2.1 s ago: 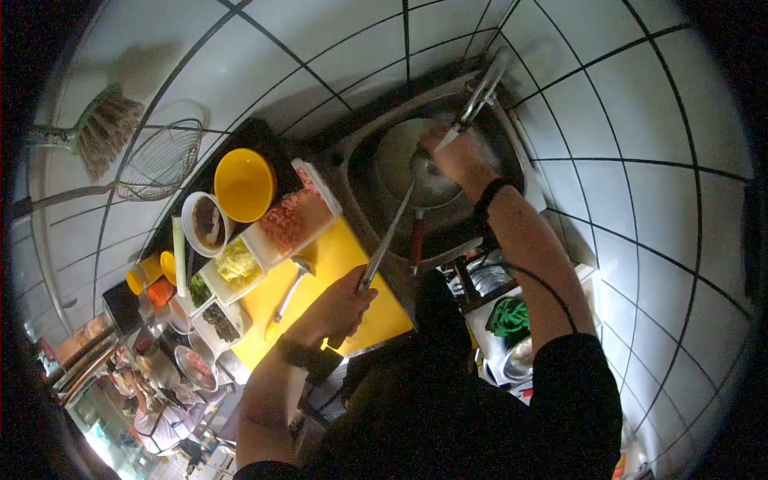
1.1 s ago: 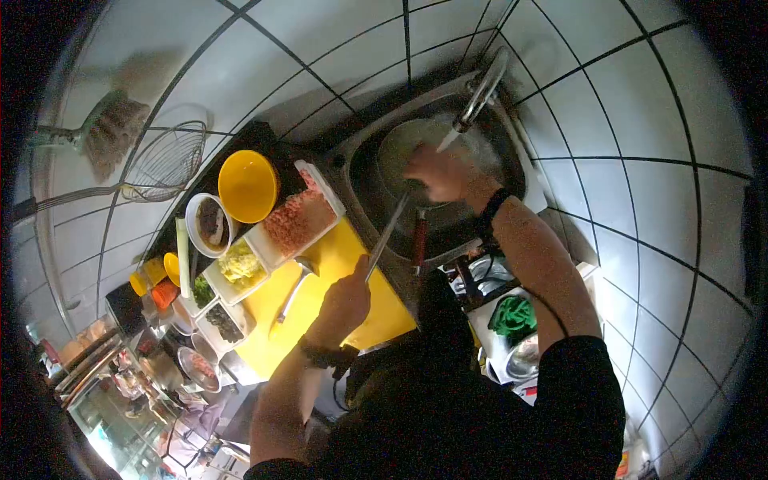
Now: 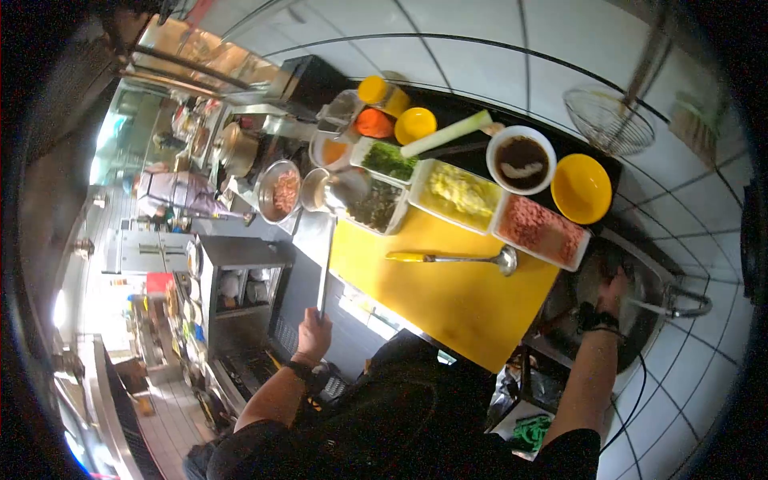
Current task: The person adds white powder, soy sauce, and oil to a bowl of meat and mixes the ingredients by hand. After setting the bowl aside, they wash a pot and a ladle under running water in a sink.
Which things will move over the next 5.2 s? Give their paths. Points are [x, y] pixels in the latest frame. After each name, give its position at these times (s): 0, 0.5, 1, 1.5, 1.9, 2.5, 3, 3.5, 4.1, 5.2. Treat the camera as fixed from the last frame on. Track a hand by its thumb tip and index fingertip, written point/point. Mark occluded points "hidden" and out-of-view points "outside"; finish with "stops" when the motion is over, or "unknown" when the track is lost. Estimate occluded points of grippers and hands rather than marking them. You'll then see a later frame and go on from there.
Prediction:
long steel ladle with wooden handle: [331, 234] [311, 195] [337, 192] [329, 191] [312, 189] [320, 197] stops
metal saucepan with red-brown handle: [606, 282] [606, 282] [606, 282] [606, 282] [606, 282] [606, 282] [612, 302] [610, 309] [609, 307] [609, 315]
steel wool scourer: hidden hidden hidden hidden hidden hidden hidden [627, 290] hidden [620, 314]
left hand: [327, 316]/[320, 311] [320, 257]/[315, 253] [354, 249]/[344, 242] [341, 244]/[332, 237] [319, 242]/[311, 229] [501, 317]/[514, 300] [563, 328]/[560, 325] [560, 328]/[555, 323] [559, 325]/[558, 317] [556, 321]/[555, 317]
right hand: [619, 266]/[616, 262] [598, 300]/[599, 288] [613, 309]/[613, 296] [613, 301]/[622, 286] [609, 308]/[611, 297] [605, 315]/[607, 301] [591, 329]/[589, 324] [632, 294]/[631, 286] [598, 280]/[593, 276] [605, 310]/[613, 300]

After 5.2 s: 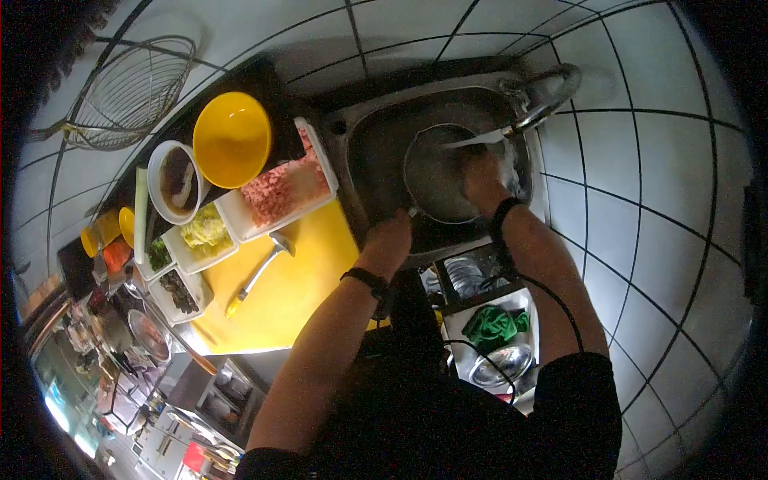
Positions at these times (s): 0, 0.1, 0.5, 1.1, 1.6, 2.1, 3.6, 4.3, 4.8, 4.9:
steel wool scourer: [473, 154] [470, 177] [461, 181] [449, 187] [443, 156] hidden [411, 176] [461, 147] [495, 128] [508, 136]
left hand: [403, 227]/[399, 222] [403, 227]/[400, 223] [401, 227]/[398, 224] [403, 225]/[401, 222] [404, 225]/[401, 222] [403, 228]/[400, 225] [403, 226]/[400, 223] [401, 224]/[399, 222] [420, 237]/[420, 238] [424, 240]/[425, 237]
right hand: [452, 165]/[452, 149] [456, 182]/[456, 165] [422, 178]/[419, 167] [436, 200]/[438, 189] [444, 151]/[443, 145] [453, 151]/[457, 143] [420, 172]/[408, 164] [427, 191]/[431, 183] [480, 144]/[481, 135] [493, 153]/[495, 147]

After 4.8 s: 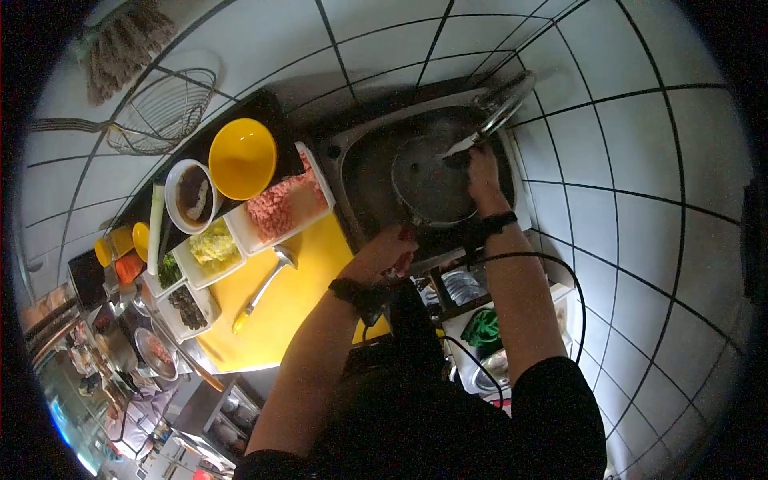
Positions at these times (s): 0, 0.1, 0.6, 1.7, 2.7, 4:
metal saucepan with red-brown handle: [436, 179] [435, 177] [412, 162] [384, 162] [409, 151] [445, 169]
steel wool scourer: [476, 143] [490, 149] [467, 200] hidden [453, 201] [469, 148]
left hand: [411, 244]/[412, 247] [414, 247]/[415, 245] [370, 245]/[366, 217] [356, 273]/[349, 239] [370, 253]/[366, 216] [421, 225]/[414, 202]
right hand: [463, 159]/[464, 150] [477, 166]/[479, 161] [458, 215]/[459, 208] [438, 193]/[436, 182] [448, 211]/[452, 197] [462, 158]/[466, 144]

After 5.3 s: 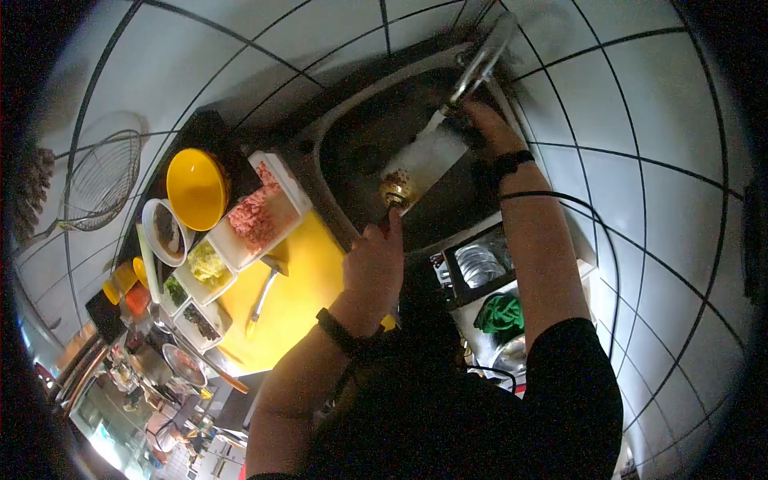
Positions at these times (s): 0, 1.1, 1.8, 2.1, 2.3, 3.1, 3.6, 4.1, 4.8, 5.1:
metal saucepan with red-brown handle: [426, 164] [434, 178] [452, 167] [427, 147] [432, 161] [421, 135] [431, 150] [436, 156] [430, 153] [430, 152]
steel wool scourer: [462, 118] [480, 149] [492, 145] [390, 182] [422, 101] [506, 137] [473, 151] [450, 161] [411, 159] [402, 169]
left hand: [387, 246]/[390, 214] [373, 272]/[373, 234] [420, 252]/[426, 244] [408, 240]/[412, 234] [406, 243]/[408, 236] [390, 233]/[392, 202] [389, 229]/[396, 196] stops
right hand: [456, 105]/[448, 108] [474, 134]/[459, 136] [494, 152]/[490, 139] [418, 202]/[399, 182] [423, 121]/[417, 104] [495, 144]/[500, 121] [448, 147]/[448, 136] [450, 166]/[443, 160] [416, 159]/[409, 154] [405, 161]/[396, 158]

